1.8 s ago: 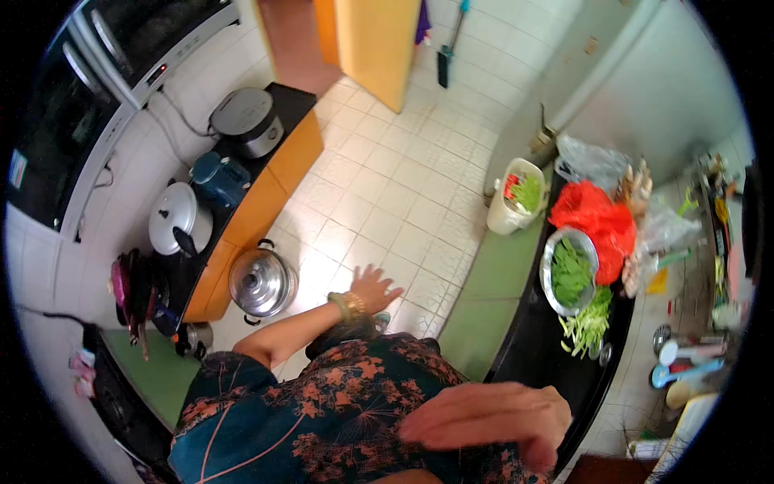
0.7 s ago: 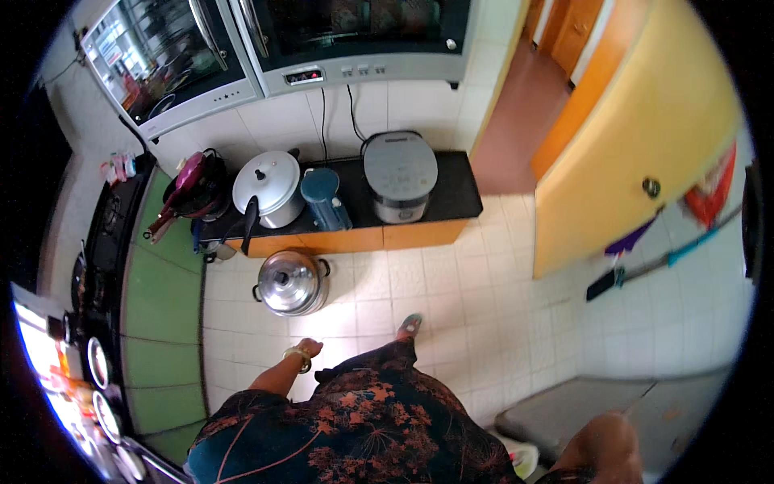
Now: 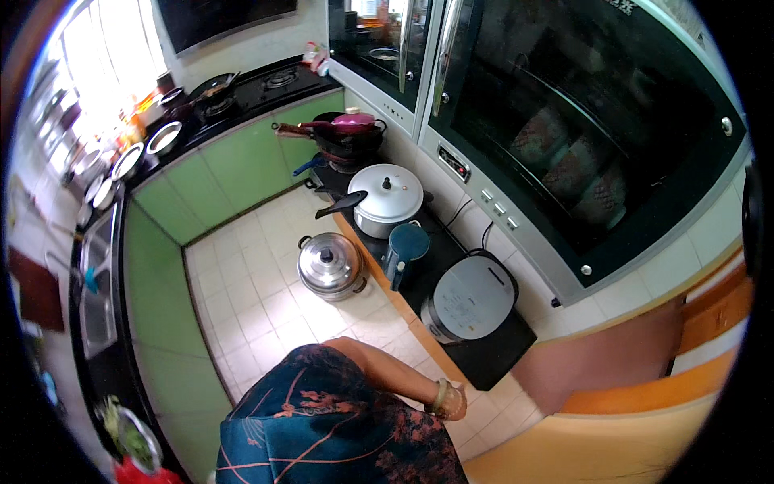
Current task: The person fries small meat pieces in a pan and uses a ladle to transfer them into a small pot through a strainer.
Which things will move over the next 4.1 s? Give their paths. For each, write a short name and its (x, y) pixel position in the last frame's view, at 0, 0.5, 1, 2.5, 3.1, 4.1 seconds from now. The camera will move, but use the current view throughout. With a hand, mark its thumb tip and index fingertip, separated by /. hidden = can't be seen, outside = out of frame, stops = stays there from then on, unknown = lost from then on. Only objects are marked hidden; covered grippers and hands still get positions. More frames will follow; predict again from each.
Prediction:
metal spatula: hidden hidden hidden (218, 79) (208, 66) (199, 63)
steel ladle: hidden hidden hidden (168, 90) (186, 94) (179, 88)
left hand: (450, 434)/(461, 424) (481, 429)/(482, 418) (390, 395)/(400, 395) (157, 118)/(159, 118) (190, 107)/(186, 116) (182, 106)/(179, 108)
right hand: outside (579, 477)/(555, 460) (437, 397)/(423, 369) (236, 85)/(246, 87) (219, 56)/(223, 63) (212, 54)/(216, 61)

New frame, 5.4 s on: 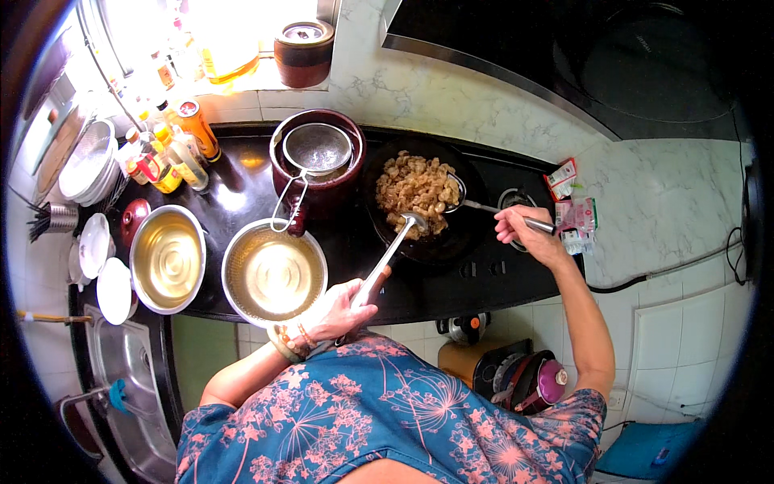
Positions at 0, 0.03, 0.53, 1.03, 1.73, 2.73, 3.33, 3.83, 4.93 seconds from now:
metal spatula: (484, 207) (485, 207) (493, 182) (494, 169) (468, 182) (465, 208) (463, 234) (503, 203) (471, 217)
fried meat pieces: (416, 190) (415, 190) (416, 195) (412, 205) (428, 219) (425, 201) (429, 206) (429, 205) (424, 197)
right hand: (507, 212)/(498, 221) (509, 213)/(500, 222) (513, 178)/(507, 187) (517, 171)/(513, 182) (482, 183)/(487, 201) (476, 223)/(472, 230) (479, 248)/(476, 254) (519, 208)/(511, 227) (486, 217)/(484, 239)

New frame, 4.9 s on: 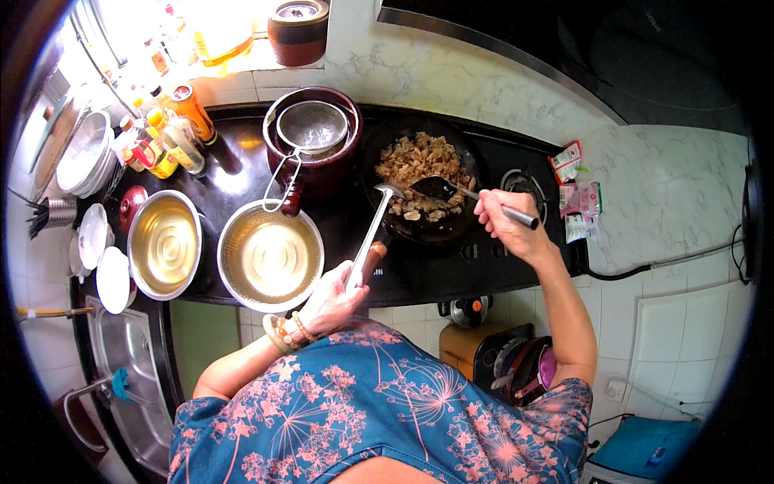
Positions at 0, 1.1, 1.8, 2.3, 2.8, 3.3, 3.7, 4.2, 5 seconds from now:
metal spatula: (469, 194) (497, 188) (503, 175) (481, 139) (479, 129) (453, 118) (468, 138) (487, 165) (488, 209)
fried meat pieces: (422, 174) (422, 177) (421, 175) (418, 175) (418, 183) (418, 186) (427, 191) stops
left hand: (366, 289)/(357, 286) (365, 290)/(359, 283) (365, 285)/(354, 282) (365, 288)/(356, 284) (364, 287)/(357, 282) (365, 287)/(356, 284) (366, 287)/(359, 283) (364, 287)/(356, 284) (355, 292)/(358, 269)
right hand: (485, 195)/(483, 218) (506, 135)/(511, 169) (513, 148)/(511, 168) (491, 132)/(485, 144) (491, 121)/(486, 132) (473, 118)/(464, 127) (487, 139)/(483, 150) (509, 173)/(501, 182) (508, 231)/(502, 230)

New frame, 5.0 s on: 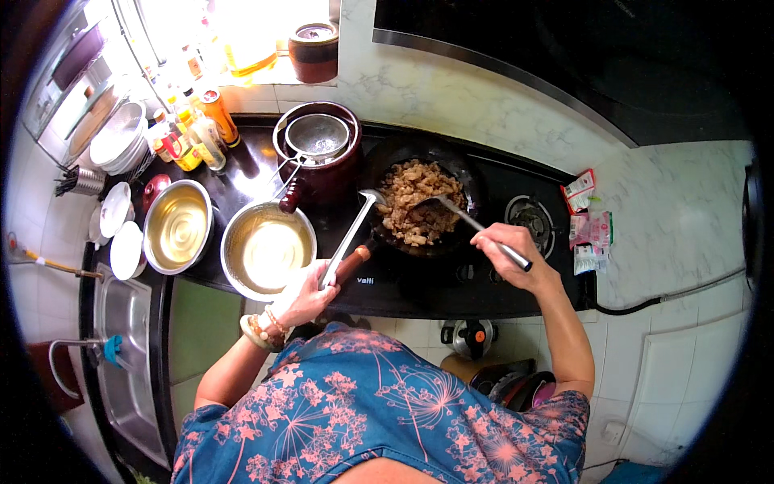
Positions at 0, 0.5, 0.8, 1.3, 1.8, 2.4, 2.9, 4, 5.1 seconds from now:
metal spatula: (468, 219) (464, 225) (448, 236) (437, 251) (437, 251) (437, 251) (431, 250) (427, 239) (427, 239)
steel ladle: (350, 235) (351, 237) (356, 234) (394, 193) (392, 198) (378, 206) (382, 221) stops
left hand: (335, 290)/(341, 269) (335, 292)/(337, 277) (335, 288)/(339, 274) (376, 229)/(367, 224) (375, 224)/(362, 244) (368, 229)/(364, 243) (364, 245)/(352, 252) (285, 180)/(297, 192) (262, 170)/(273, 184)
right hand: (486, 241)/(481, 241) (478, 253)/(472, 252) (455, 270)/(450, 267) (449, 288)/(455, 271) (463, 268)/(467, 274) (484, 262)/(487, 258) (435, 316)/(438, 298) (307, 209)/(312, 209) (468, 306)/(467, 303)

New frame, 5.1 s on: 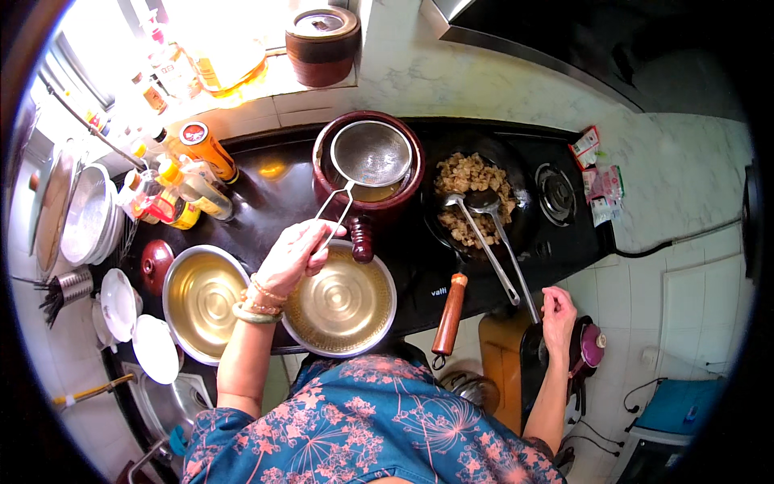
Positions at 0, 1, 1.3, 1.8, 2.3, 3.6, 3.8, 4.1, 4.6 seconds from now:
metal spatula: (505, 246) (505, 246) (514, 258) (562, 229) (545, 262) (534, 244) (520, 245) (547, 232) (527, 231)
steel ladle: (484, 244) (484, 244) (482, 247) (469, 225) (450, 248) (449, 244) stops
fried meat pieces: (473, 196) (473, 196) (473, 196) (484, 204) (485, 209) (480, 204) (477, 201) stops
left hand: (324, 223)/(342, 235) (471, 314)/(474, 304) (504, 296)/(496, 297) (481, 261)/(488, 277) (458, 294)/(449, 309) (455, 306)/(450, 291) (452, 304)/(447, 291) (451, 301)/(440, 296) (457, 303)/(446, 297)
right hand: (549, 295)/(546, 292) (531, 302)/(532, 277) (516, 304)/(519, 286) (572, 253)/(571, 245) (550, 293)/(550, 283) (586, 250)/(563, 260) (555, 247)/(536, 257) (599, 219)/(580, 235) (567, 227)/(549, 238)

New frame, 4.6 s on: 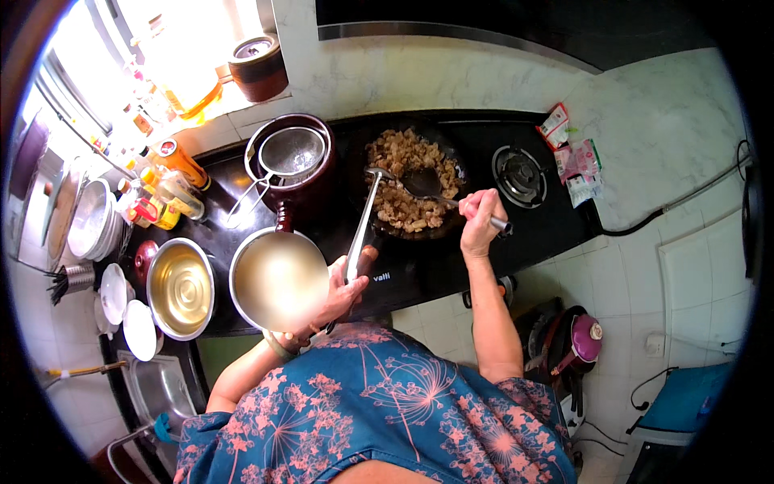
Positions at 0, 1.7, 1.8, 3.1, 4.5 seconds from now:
metal spatula: (447, 202) (471, 194) (470, 194) (483, 151) (453, 182)
right hand: (492, 192)/(474, 208) (492, 128)/(494, 169) (489, 130)/(488, 169) (504, 136)/(501, 145) (471, 198)/(467, 194)

